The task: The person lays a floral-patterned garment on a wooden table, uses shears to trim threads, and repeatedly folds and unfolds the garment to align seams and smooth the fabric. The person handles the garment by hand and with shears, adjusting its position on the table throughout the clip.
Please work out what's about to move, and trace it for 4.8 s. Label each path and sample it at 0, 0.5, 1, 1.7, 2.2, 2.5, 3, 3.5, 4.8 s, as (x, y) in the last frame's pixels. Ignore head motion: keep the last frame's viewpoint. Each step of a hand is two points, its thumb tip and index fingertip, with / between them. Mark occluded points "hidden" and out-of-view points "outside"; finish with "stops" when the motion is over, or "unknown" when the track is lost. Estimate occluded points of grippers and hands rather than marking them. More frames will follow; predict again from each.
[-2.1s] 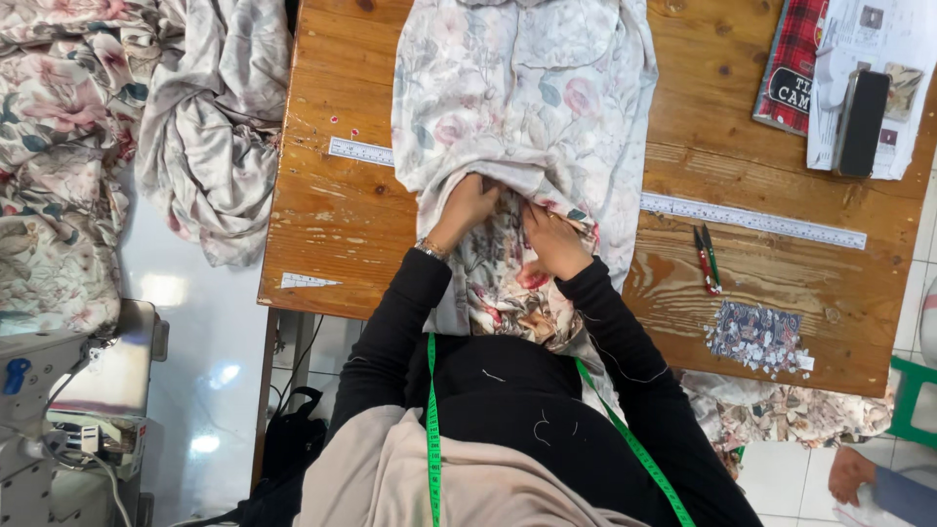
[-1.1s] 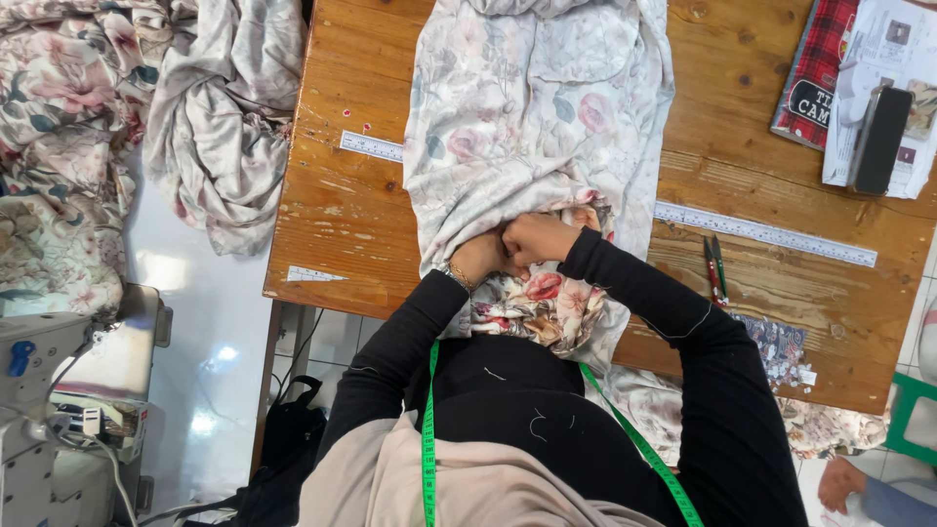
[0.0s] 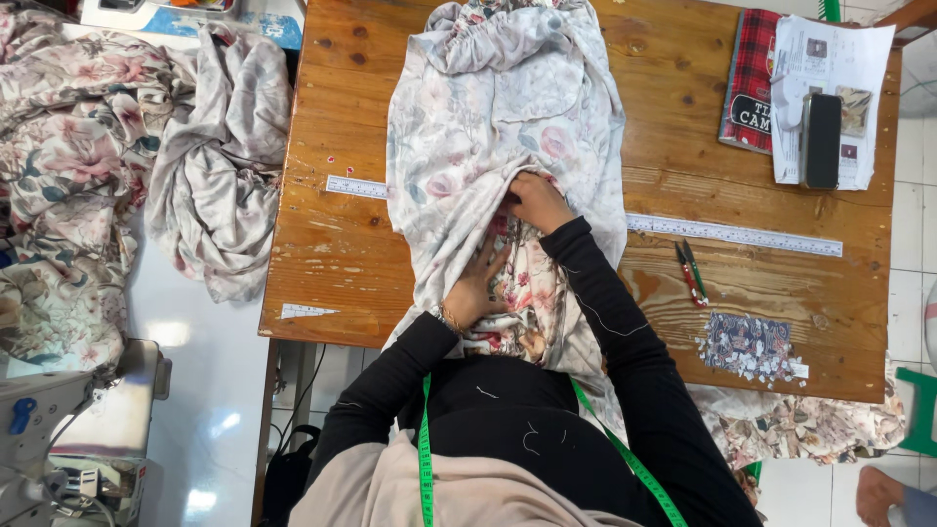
left hand: (512, 314)/(509, 241) (517, 240)/(497, 182) (516, 253)/(498, 190) (515, 265)/(508, 216) (512, 264)/(498, 181) (511, 262)/(503, 192) (513, 268)/(504, 213) (515, 315)/(514, 269) (522, 297)/(496, 247)
right hand: (506, 203)/(494, 181) (498, 189)/(491, 179) (497, 211)/(502, 204) (506, 226)/(503, 215) (505, 198)/(504, 189) (503, 206)/(504, 206) (513, 209)/(501, 203) (503, 239)/(505, 228) (509, 189)/(498, 182)

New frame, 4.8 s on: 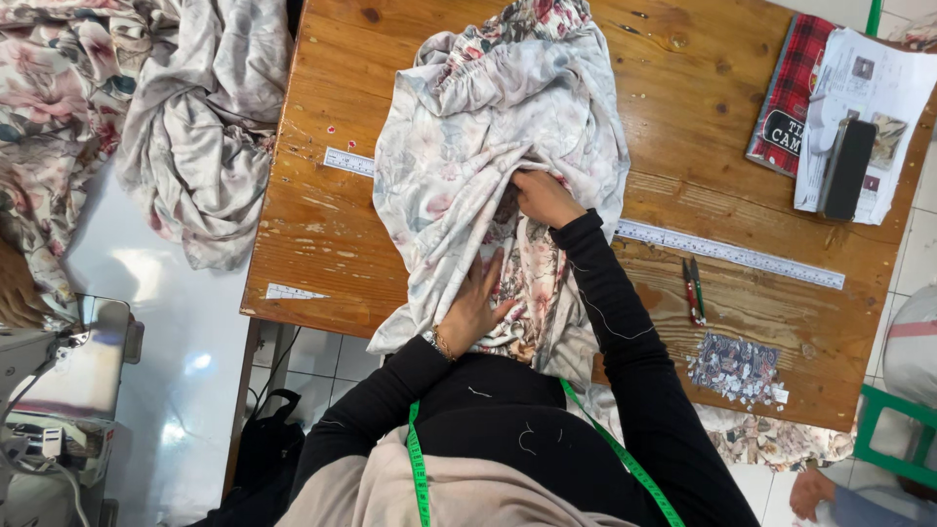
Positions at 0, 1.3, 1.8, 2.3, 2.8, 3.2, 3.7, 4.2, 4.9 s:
pale floral garment with elastic waistband: (504, 190) (507, 205) (513, 205) (518, 205) (517, 230) (513, 286) (510, 413) outside outside
left hand: (518, 302)/(498, 249) (513, 242)/(511, 240) (506, 249)/(510, 254) (512, 263)/(509, 254) (490, 233)/(490, 198) (471, 218)/(468, 191) (463, 417)/(487, 431) outside outside/(90, 482)
right hand: (519, 189)/(509, 180) (532, 248)/(538, 235) (563, 237)/(561, 244) (542, 253)/(542, 228) (559, 267)/(581, 237) (593, 344)/(586, 331) (491, 439)/(501, 393) outside (646, 524)/(642, 508)

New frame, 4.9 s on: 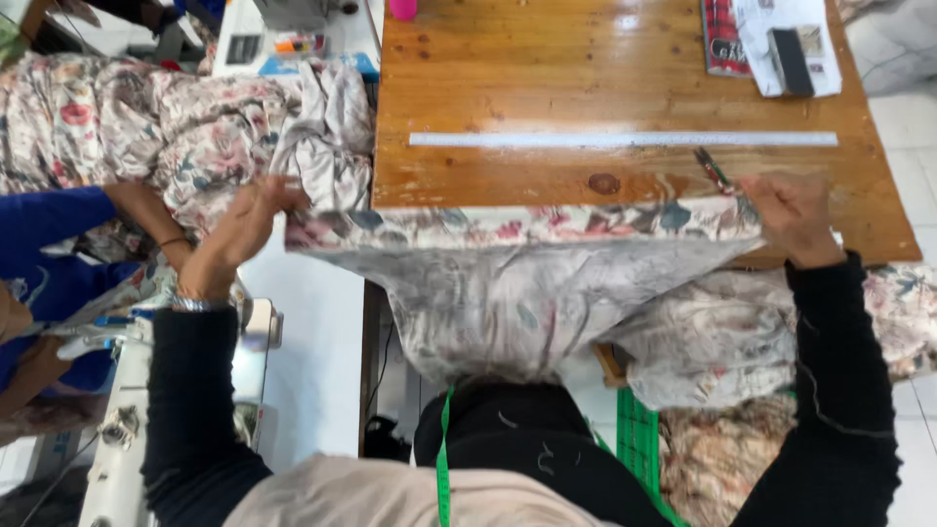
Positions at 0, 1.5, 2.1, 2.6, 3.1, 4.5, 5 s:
pale floral garment with elastic waistband: (512, 278) (550, 178) (549, 162) (547, 167) (547, 173) (566, 169) (563, 172)
small red and green thread shears: (716, 173) (716, 173) (716, 173) (716, 173) (716, 173) (533, 123) (529, 125)
left hand: (329, 203)/(348, 222) (515, 238)/(515, 213) (455, 23)/(457, 16) (413, 29)/(407, 23) (395, 81)/(397, 82) (504, 133)/(506, 135) (509, 132)/(511, 136)
right hand: (730, 184)/(725, 186) (607, 211)/(600, 204) (560, 112)/(561, 82) (559, 119)/(561, 90) (559, 121)/(561, 93) (533, 107)/(529, 94) (526, 110)/(523, 99)

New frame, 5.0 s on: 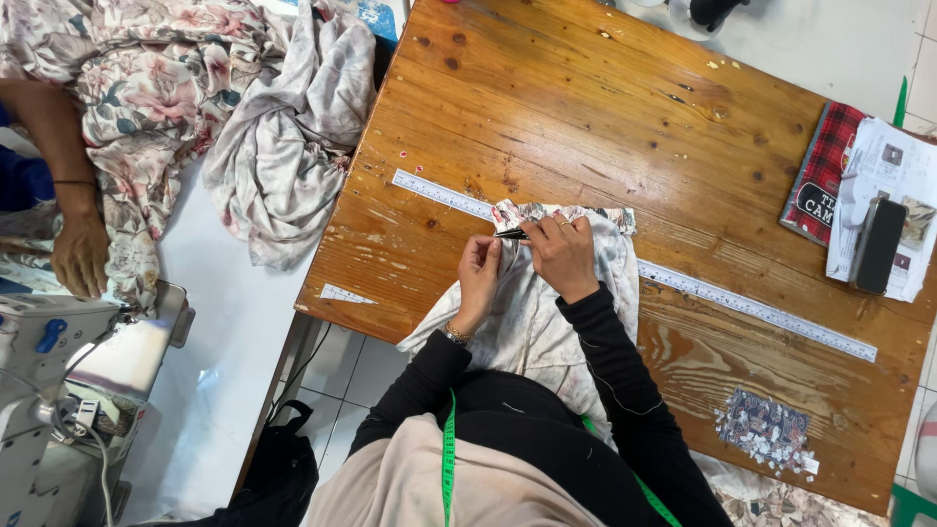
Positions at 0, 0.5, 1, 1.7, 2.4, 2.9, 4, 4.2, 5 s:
pale floral garment with elastic waistband: (539, 319) (544, 313) (563, 321) (574, 328) (575, 334) (541, 315) (561, 340) (574, 352) (575, 347)
small red and green thread shears: (527, 234) (593, 237) (629, 282) (580, 301) (578, 304) (735, 364) (646, 317) (591, 322) (681, 363)
left hand: (497, 240)/(498, 244) (517, 236)/(503, 232) (561, 282)/(539, 260) (556, 296)/(530, 276) (555, 301)/(530, 280) (443, 180)/(428, 153) (570, 311)/(559, 290) (579, 326)/(573, 282) (578, 333)/(568, 283)
right hand: (521, 237)/(523, 223) (583, 222)/(565, 228) (603, 268)/(599, 268) (579, 309)/(591, 290) (581, 315)/(594, 298) (723, 344)/(720, 338) (605, 302)/(607, 292) (595, 316)/(593, 313) (651, 353)/(643, 356)

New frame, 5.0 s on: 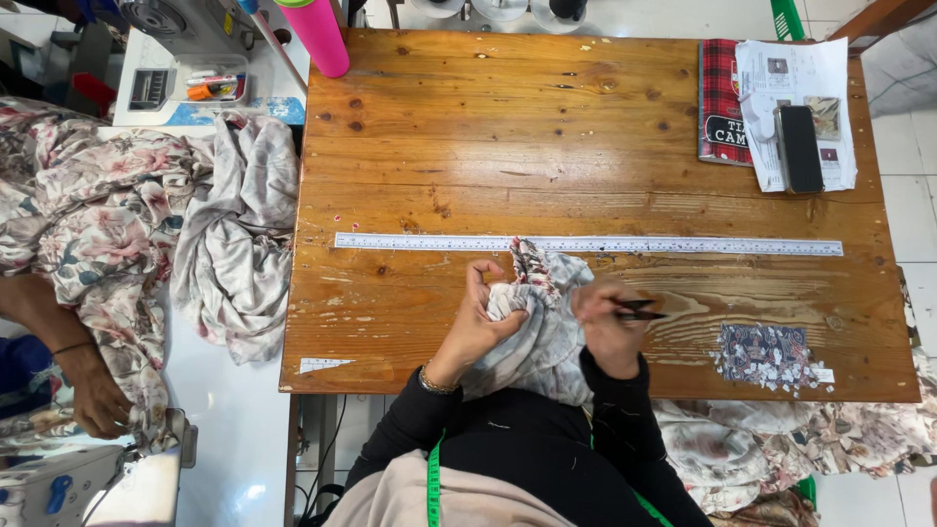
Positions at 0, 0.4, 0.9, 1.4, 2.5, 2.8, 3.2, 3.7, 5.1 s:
pale floral garment with elastic waistband: (534, 329) (527, 328) (528, 337) (525, 343) (481, 337) (484, 250) (483, 250) (475, 230) (466, 244)
small red and green thread shears: (630, 309) (626, 304) (534, 294) (537, 288) (732, 259) stops
left hand: (528, 314)/(502, 272) (505, 312)/(485, 263) (516, 316)/(500, 271) (515, 316)/(500, 271) (354, 300)/(343, 281) (382, 129)/(345, 92) (401, 289)/(386, 255) (424, 176)/(415, 143) (421, 269)/(399, 234)
right hand: (585, 307)/(578, 312) (618, 315)/(589, 311) (523, 301)/(516, 280) (534, 293)/(529, 279) (597, 285)/(616, 269) (566, 182)/(618, 125) (559, 281)/(571, 261) (541, 166)/(549, 134) (488, 270)/(511, 226)

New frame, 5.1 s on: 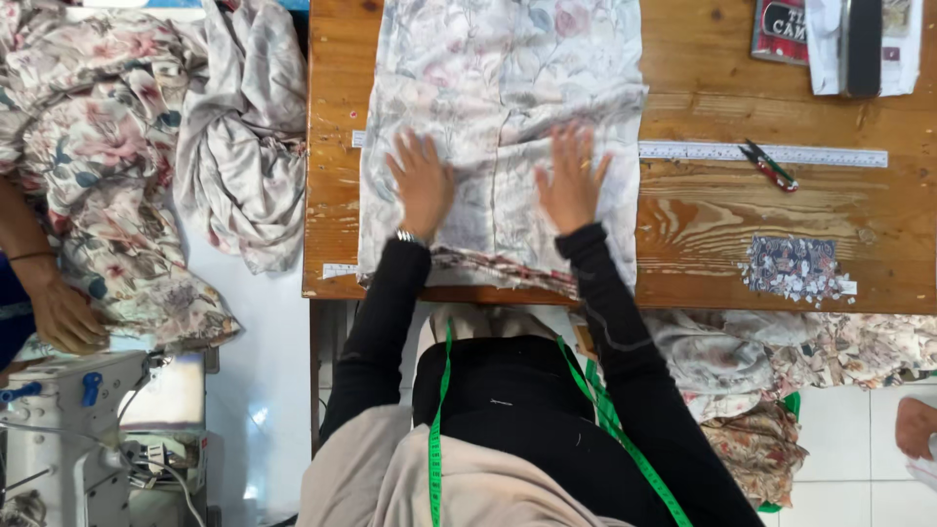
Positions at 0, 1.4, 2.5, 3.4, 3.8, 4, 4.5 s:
pale floral garment with elastic waistband: (501, 132) (478, 195) (495, 155) (489, 168) (492, 165) (490, 158) (501, 147)
left hand: (451, 160)/(428, 120) (388, 314)/(371, 292) (433, 284)/(440, 267) (455, 270)/(466, 239) (456, 267)/(470, 237) (466, 266)/(474, 258) (311, 242)/(313, 260)
right hand: (525, 158)/(553, 107) (470, 303)/(512, 259) (485, 260)/(486, 246) (470, 279)/(476, 284) (563, 235)/(577, 224) (440, 305)/(475, 254) (661, 322)/(644, 314)

